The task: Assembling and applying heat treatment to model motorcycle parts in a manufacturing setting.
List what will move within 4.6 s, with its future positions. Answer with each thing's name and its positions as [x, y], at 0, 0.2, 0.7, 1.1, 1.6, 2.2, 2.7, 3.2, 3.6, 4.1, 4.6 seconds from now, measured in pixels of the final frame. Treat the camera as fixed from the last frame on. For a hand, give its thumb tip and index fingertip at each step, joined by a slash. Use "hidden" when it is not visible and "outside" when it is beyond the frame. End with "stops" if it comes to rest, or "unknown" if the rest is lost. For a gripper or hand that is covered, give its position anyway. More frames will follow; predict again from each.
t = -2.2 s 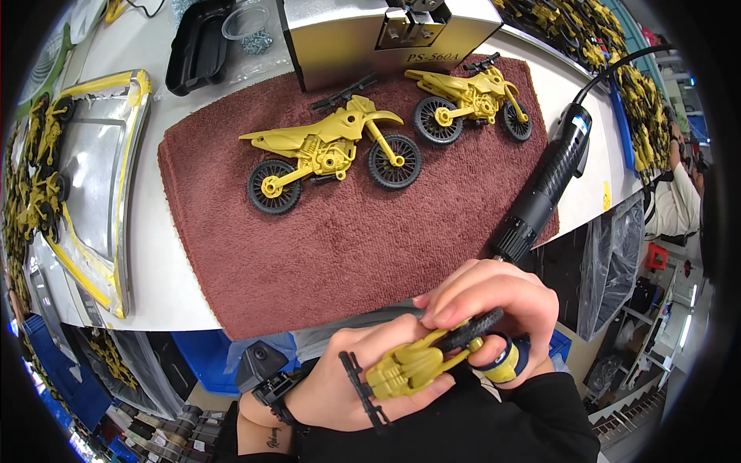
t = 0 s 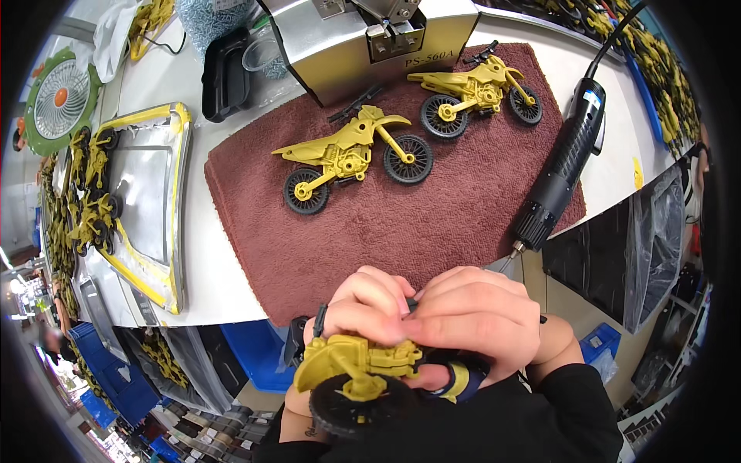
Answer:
yellow toy motorcycle: [388, 361] [388, 364] [398, 349] [413, 337] [415, 343] [402, 362] [409, 362] [406, 368] [409, 365] [409, 347] [402, 338]
left hand: [425, 394]/[393, 350] [420, 378]/[396, 346] [430, 391]/[403, 321] [407, 404]/[360, 303] [427, 360]/[403, 318] [427, 384]/[404, 344] [420, 377]/[418, 348] [428, 376]/[413, 343] [439, 369]/[417, 344] [431, 369]/[408, 328] [399, 382]/[369, 304]
right hand: [409, 372]/[409, 328] [411, 371]/[413, 330] [424, 356]/[437, 324] [442, 350]/[444, 314] [428, 366]/[427, 306] [425, 370]/[420, 328] [444, 380]/[439, 343] [448, 369]/[433, 332] [448, 369]/[435, 336] [440, 372]/[437, 312] [427, 357]/[426, 310]

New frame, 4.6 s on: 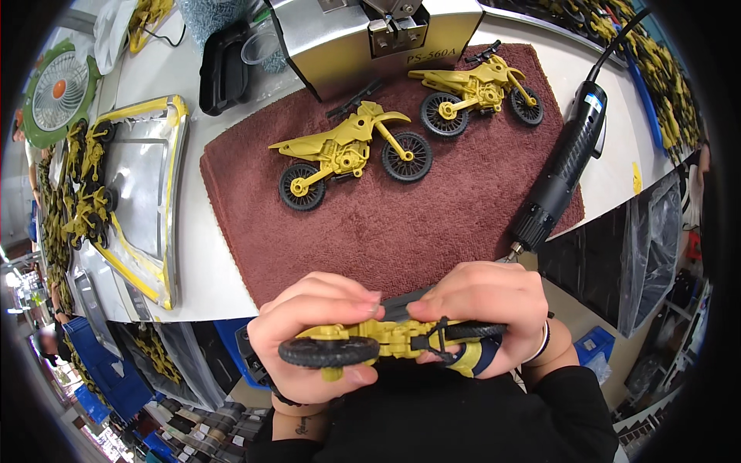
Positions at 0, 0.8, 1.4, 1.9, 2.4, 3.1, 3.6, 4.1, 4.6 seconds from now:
yellow toy motorcycle: [396, 339] [263, 321] [366, 234] [383, 239] [383, 239] [383, 239] [383, 239] [376, 240] [369, 242]
black electric screwdriver: [563, 166] [563, 166] [563, 166] [555, 161] [566, 157] [653, 185] [669, 194] [679, 270] [694, 234]
yellow toy motorcycle: [88, 212] [88, 212] [88, 212] [88, 212] [88, 212] [85, 209] [54, 211] [553, 173] [519, 171]
left hand: [393, 385]/[362, 305] [280, 366]/[285, 283] [358, 267]/[342, 210] [385, 240]/[399, 173] [403, 247]/[406, 173] [98, 221]/[75, 197] [62, 208]/[37, 196] [545, 218]/[542, 143] [378, 289]/[355, 228]
right hand: [421, 359]/[420, 311] [388, 383]/[374, 321] [554, 186]/[571, 113] [547, 183]/[564, 118] [545, 185]/[568, 121] [693, 205]/[672, 120] [692, 215]/[676, 120] unknown

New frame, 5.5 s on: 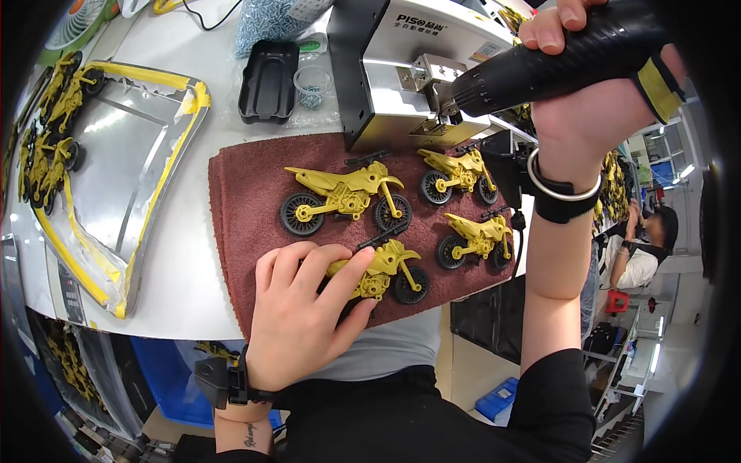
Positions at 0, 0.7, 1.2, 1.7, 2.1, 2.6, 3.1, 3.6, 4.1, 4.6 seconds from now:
black electric screwdriver: [562, 60] [521, 311] [487, 340] [604, 124] [570, 70] [536, 274] [520, 272] [600, 104] [585, 185] [559, 309]

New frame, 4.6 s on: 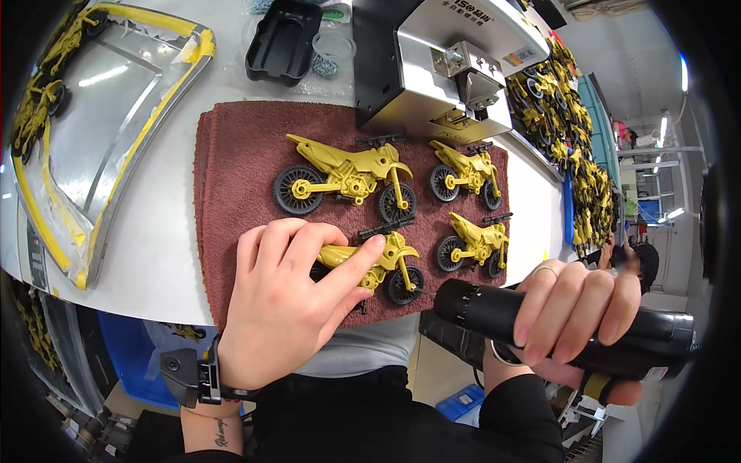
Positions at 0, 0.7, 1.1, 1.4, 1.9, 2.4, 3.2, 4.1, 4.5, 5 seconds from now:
yellow toy motorcycle: [370, 265] [368, 262] [367, 261] [347, 253] [348, 256] [342, 255] [342, 255] [345, 255] [335, 253] [329, 252]
black electric screwdriver: [564, 324] [546, 338] [590, 322] [630, 152] [607, 115] [500, 358] [467, 405] [617, 102] [539, 235] [517, 232]
left hand: [353, 298]/[375, 247] [355, 295]/[378, 245] [357, 294]/[380, 245] [412, 336]/[430, 270] [391, 282]/[411, 241] [408, 282]/[419, 239] [411, 284]/[417, 234] [391, 279]/[413, 240] [394, 282]/[405, 254] [396, 289]/[404, 260]
right hand: [617, 394]/[609, 329] [576, 370]/[576, 362] [639, 403]/[666, 335] unknown

